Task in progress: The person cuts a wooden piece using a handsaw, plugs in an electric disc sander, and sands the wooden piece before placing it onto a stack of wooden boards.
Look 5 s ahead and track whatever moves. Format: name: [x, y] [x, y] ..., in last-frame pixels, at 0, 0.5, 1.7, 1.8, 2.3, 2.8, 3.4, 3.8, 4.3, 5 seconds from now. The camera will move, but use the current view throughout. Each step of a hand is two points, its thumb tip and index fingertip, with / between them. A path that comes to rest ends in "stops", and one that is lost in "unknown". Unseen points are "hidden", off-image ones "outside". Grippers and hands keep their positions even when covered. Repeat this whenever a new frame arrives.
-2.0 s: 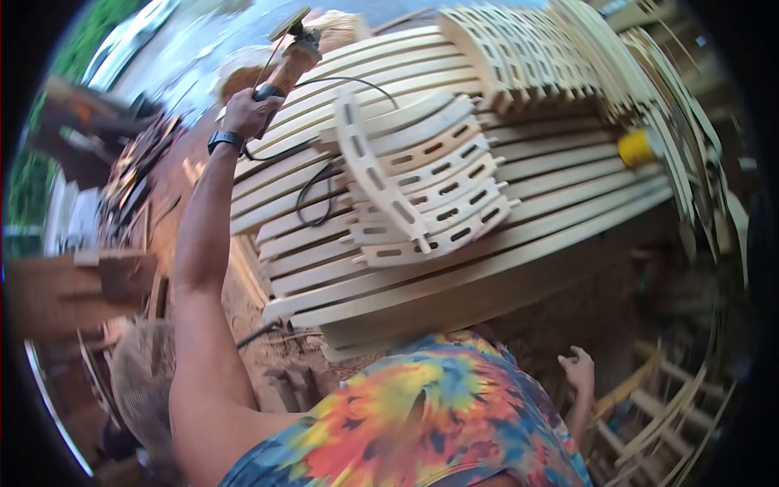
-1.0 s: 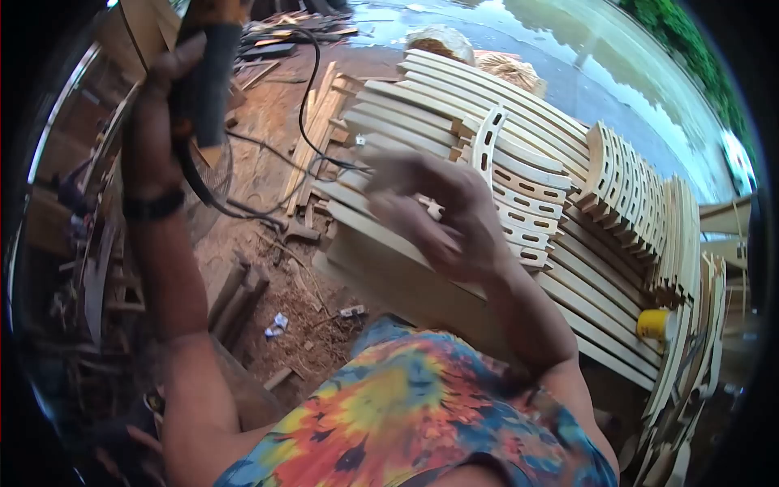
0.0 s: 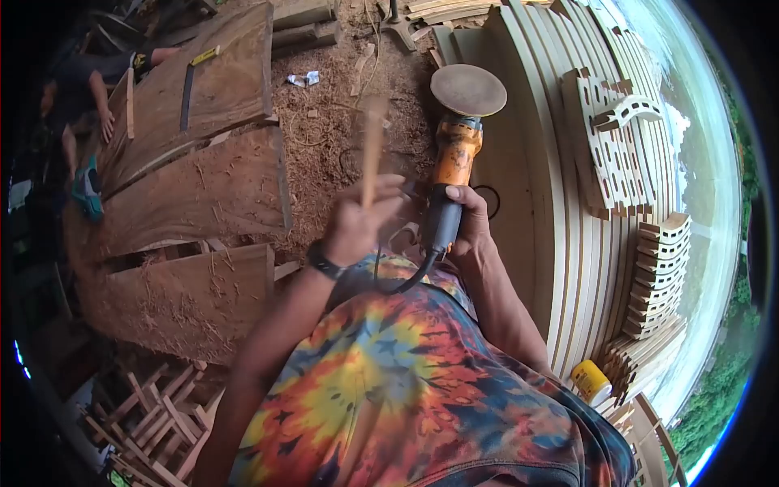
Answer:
orange electric disc sander: [455, 156] [429, 196] [427, 200] [428, 198] [432, 196] [428, 196] [430, 191] [430, 189] [431, 189] [431, 176]
thin flat wooden strip: [371, 156] [286, 247] [325, 127] [325, 127] [347, 107] [397, 98] [384, 110] stops
white power plug on black cord: hidden hidden [342, 122] [337, 121] [345, 126] [384, 121] hidden hidden hidden hidden
left hand: [396, 197]/[398, 178] [277, 290]/[289, 282] [343, 123]/[344, 115] [334, 117]/[339, 115] [346, 128]/[343, 119] [389, 107]/[384, 106] [370, 112]/[368, 112] stops
right hand: [454, 186]/[425, 176] [418, 222]/[425, 219] [413, 203]/[414, 208] [413, 199]/[414, 204] [418, 197]/[423, 200] [416, 198]/[420, 202] [420, 192]/[422, 196] [420, 189]/[422, 194] [421, 191]/[423, 195] [420, 179]/[421, 183]

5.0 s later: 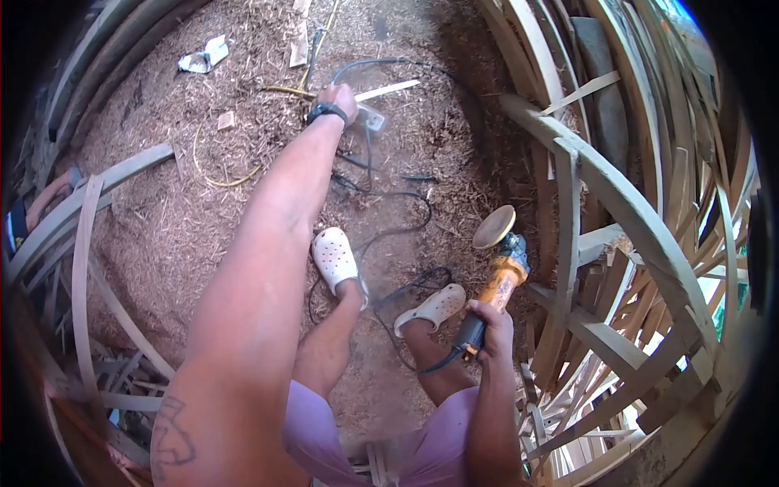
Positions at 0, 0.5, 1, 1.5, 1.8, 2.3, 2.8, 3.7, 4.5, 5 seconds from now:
orange electric disc sander: [499, 287] [460, 327] hidden hidden outside outside outside outside outside outside
thin flat wooden strip: [382, 90] [283, 143] hidden hidden hidden outside outside outside outside outside
left hand: [347, 100]/[343, 97] [319, 168]/[315, 171] unknown
right hand: [475, 299]/[475, 299] [452, 334]/[441, 343] unknown

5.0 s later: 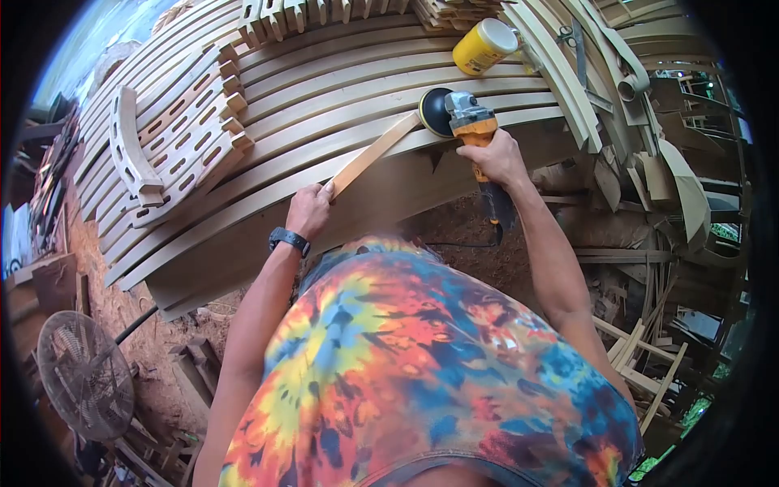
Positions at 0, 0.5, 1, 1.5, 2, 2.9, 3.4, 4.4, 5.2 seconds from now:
orange electric disc sander: [475, 134] [413, 181] [464, 141] [408, 190] [477, 137] [425, 180] [480, 141] [500, 152] [408, 182]
thin flat wooden strip: [372, 152] [349, 173] [367, 157] [347, 171] [372, 152] [349, 170] [368, 156] [366, 162] [342, 175]
left hand: [330, 180]/[327, 196] [330, 178]/[327, 198] [330, 180]/[327, 197] [329, 178]/[325, 198] [330, 180]/[327, 196] [320, 197]/[318, 195] [316, 198]/[317, 193] [329, 194]/[320, 181] [322, 182]/[326, 186]
right hand: [461, 147]/[476, 138] [417, 202]/[429, 177] [457, 159]/[468, 146] [415, 210]/[424, 186] [467, 154]/[479, 144] [430, 204]/[436, 179] [468, 163]/[480, 150] [488, 168]/[501, 159] [415, 203]/[424, 177]

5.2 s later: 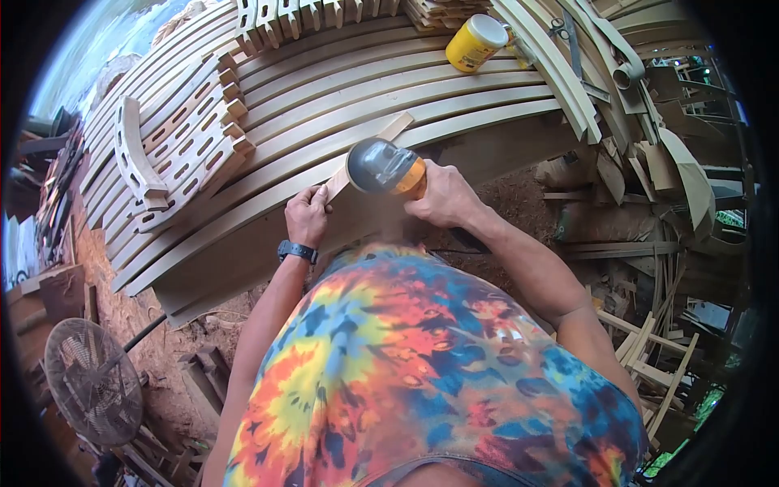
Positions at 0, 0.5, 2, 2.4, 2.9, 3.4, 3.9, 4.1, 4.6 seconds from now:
orange electric disc sander: [407, 178] [449, 141] [509, 174] [526, 206] [528, 225] [515, 225] [491, 226] [479, 225] [467, 218]
thin flat wooden strip: [342, 175] [360, 160] [353, 170] [375, 155] [380, 147] [347, 150] [400, 123] [405, 124] [410, 125]
left hand: [323, 182]/[327, 187] [322, 182]/[327, 186] [322, 198]/[316, 204] [316, 183]/[325, 195] [327, 162]/[339, 189] [328, 151]/[320, 168] [371, 98]/[347, 92] [380, 98]/[358, 88] [387, 103]/[358, 96]
right hand: [414, 198]/[422, 173] [447, 160]/[457, 147] [496, 176]/[497, 177] [519, 204]/[515, 203] [524, 223]/[517, 218] [516, 216]/[504, 213] [501, 213]/[478, 210] [489, 213]/[468, 212] [476, 206]/[456, 204]

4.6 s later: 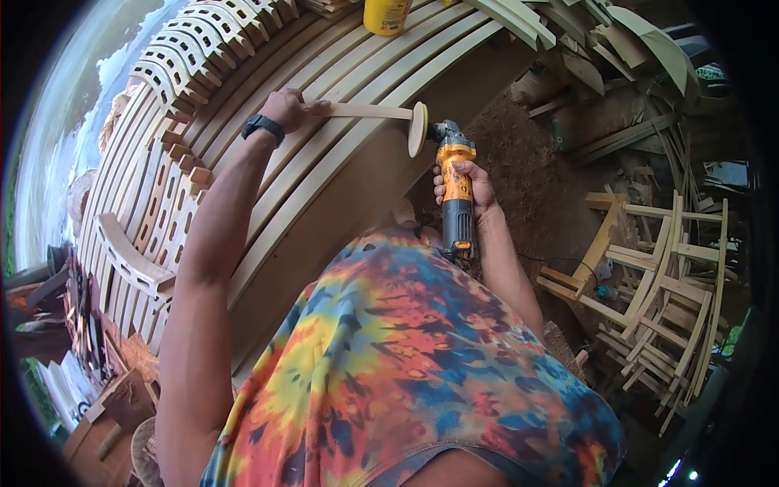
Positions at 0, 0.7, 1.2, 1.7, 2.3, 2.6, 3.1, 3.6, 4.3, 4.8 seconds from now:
left hand: [330, 101]/[301, 108] [331, 101]/[300, 106] [328, 102]/[300, 102] [330, 101]/[300, 106] [330, 102]/[298, 106] [329, 100]/[298, 104] [327, 95]/[301, 99] [327, 96]/[305, 103] [331, 96]/[296, 88] [330, 96]/[296, 87]

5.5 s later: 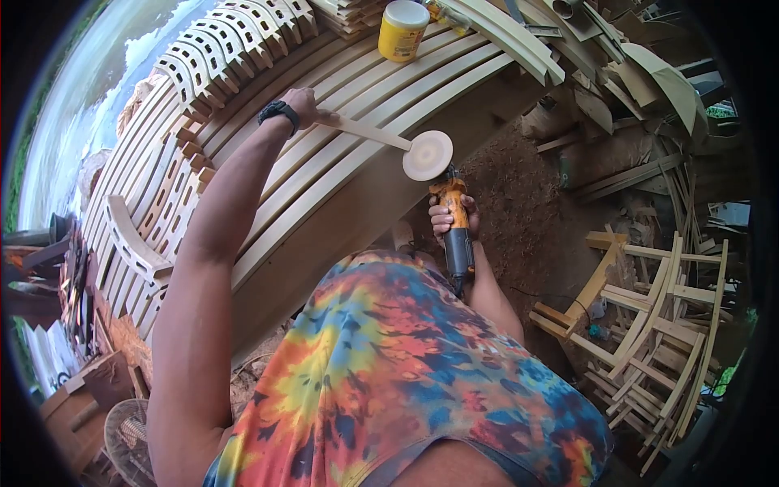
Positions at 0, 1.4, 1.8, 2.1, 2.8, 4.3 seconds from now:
orange electric disc sander: [450, 205] [457, 200] [452, 204] [451, 207] [450, 201] [385, 203]
thin flat wooden strip: [366, 130] [366, 130] [365, 129] [363, 130] [363, 130] [327, 204]
left hand: [337, 115]/[308, 101] [337, 117]/[309, 103] [338, 119]/[307, 111] [337, 121]/[307, 113] [335, 120]/[308, 115] [313, 230]/[312, 238]
right hand: [467, 193]/[436, 195] [468, 186]/[440, 189] [462, 190]/[436, 192] [460, 193]/[435, 195] [456, 187]/[434, 191] [386, 226]/[400, 200]

